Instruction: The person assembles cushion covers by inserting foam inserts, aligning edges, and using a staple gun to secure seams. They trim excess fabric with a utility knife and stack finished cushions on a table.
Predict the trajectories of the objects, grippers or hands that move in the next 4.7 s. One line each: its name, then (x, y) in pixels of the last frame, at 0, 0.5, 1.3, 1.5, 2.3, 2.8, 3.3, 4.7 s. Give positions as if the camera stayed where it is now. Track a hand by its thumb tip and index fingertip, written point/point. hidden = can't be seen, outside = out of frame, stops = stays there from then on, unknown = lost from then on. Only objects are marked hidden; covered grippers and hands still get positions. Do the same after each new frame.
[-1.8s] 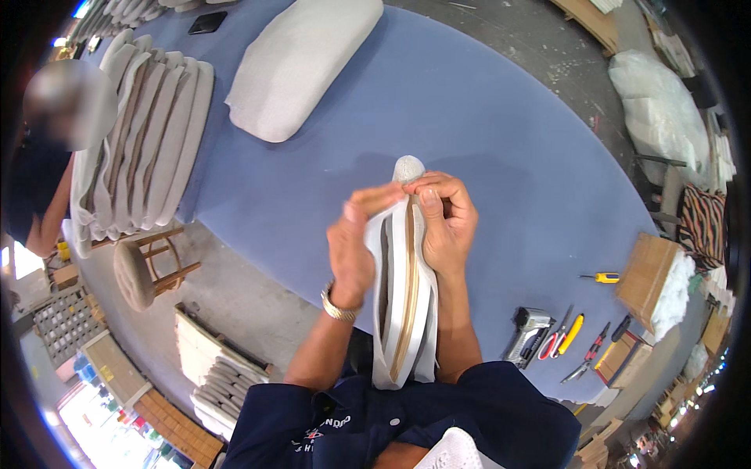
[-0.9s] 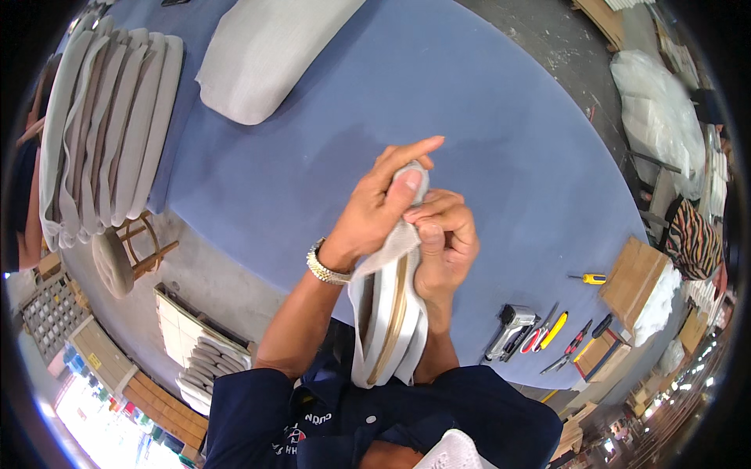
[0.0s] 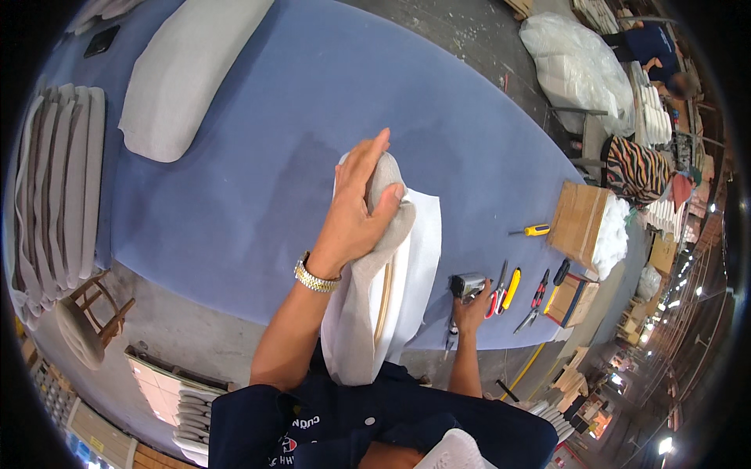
gray fabric-covered cushion: (373, 267) (376, 264) (365, 252) (361, 251) (360, 242) (364, 246) (360, 243) (352, 394)
silver pneumatic staple gun: (468, 295) (499, 231) (434, 204) (426, 191) (427, 190) (429, 189) (432, 187) (438, 280)
left hand: (397, 191)/(386, 134) (400, 202)/(390, 140) (394, 209)/(392, 137) (383, 178)/(396, 138) (415, 132)/(393, 166) (420, 135)/(403, 170) (414, 128)/(395, 165) (361, 423)/(295, 406)
right hand: (463, 302)/(490, 282) (475, 250)/(485, 199) (453, 248)/(419, 180) (445, 228)/(411, 166) (435, 232)/(420, 163) (438, 232)/(418, 155) (440, 223)/(419, 155) (441, 256)/(452, 232)

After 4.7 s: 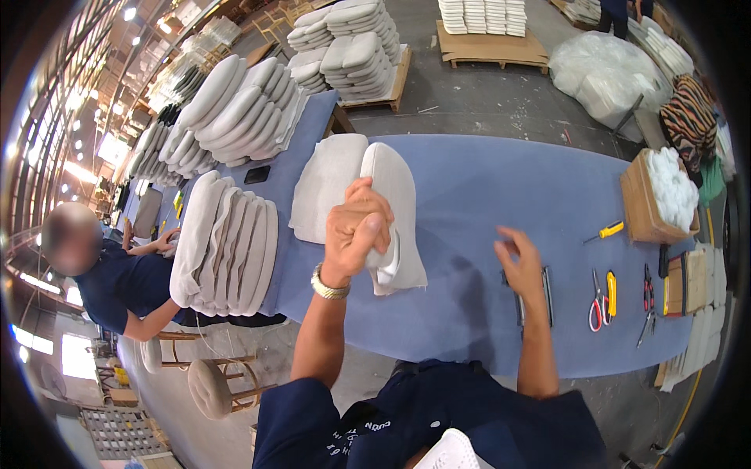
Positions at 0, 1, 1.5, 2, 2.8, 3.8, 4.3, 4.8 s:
gray fabric-covered cushion: (387, 217) (342, 327) (342, 307) (346, 305) (394, 292) (399, 338) (441, 273) (442, 283)
left hand: (386, 218)/(376, 251) (313, 369)/(286, 343) (297, 338)/(291, 312) (301, 328)/(295, 305) (309, 408)/(338, 391) (393, 281)/(403, 251) (439, 190)/(428, 202) (430, 210)/(418, 220)
right hand: (497, 248)/(500, 232) (385, 256)/(384, 263) (412, 258)/(404, 266) (420, 255)/(405, 262) (390, 220)/(415, 231) (380, 308)/(382, 288) (523, 309)/(534, 298) (518, 314)/(531, 300)

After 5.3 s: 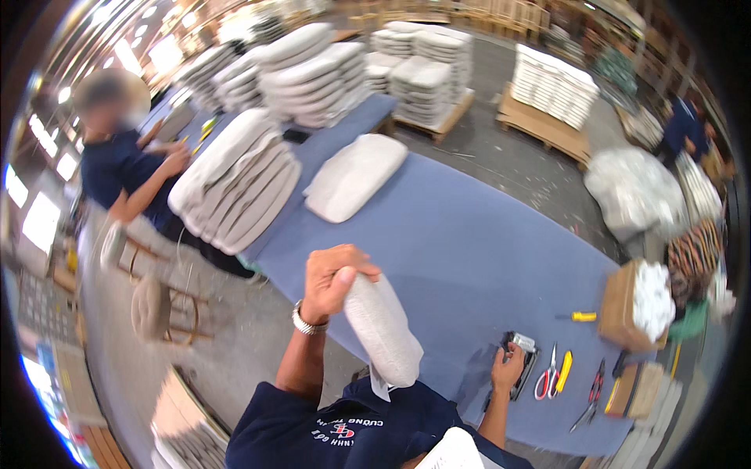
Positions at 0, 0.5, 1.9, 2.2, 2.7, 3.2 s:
gray fabric-covered cushion: (378, 322) (365, 335) (445, 319) (455, 337) (444, 326) (434, 315)
left hand: (355, 269)/(373, 273) (306, 282)/(343, 277) (423, 298)/(435, 312) (416, 336)/(424, 348) (394, 296)/(410, 289) (93, 293)/(53, 263)
right hand: (498, 352)/(510, 346) (392, 327)/(389, 311) (422, 337)/(457, 333) (429, 357)/(471, 356) (412, 356)/(450, 347) (432, 367)/(455, 352)

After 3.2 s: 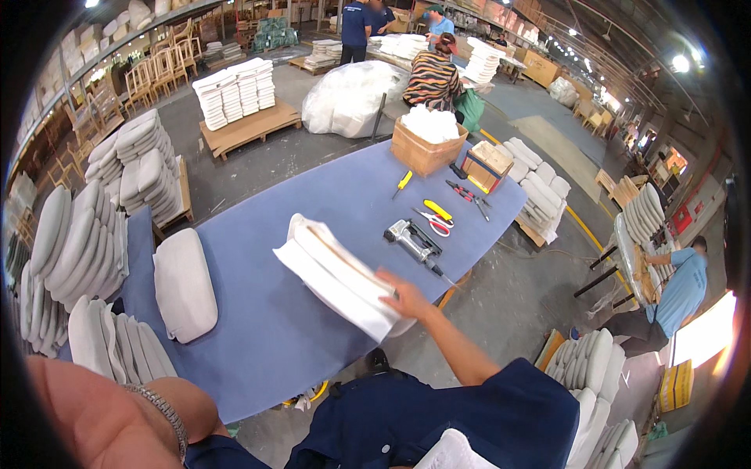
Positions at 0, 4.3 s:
gray fabric-covered cushion: (340, 277) (359, 270)
left hand: outside (136, 406)/(103, 339)
right hand: (383, 298)/(379, 273) (405, 315)/(405, 301)

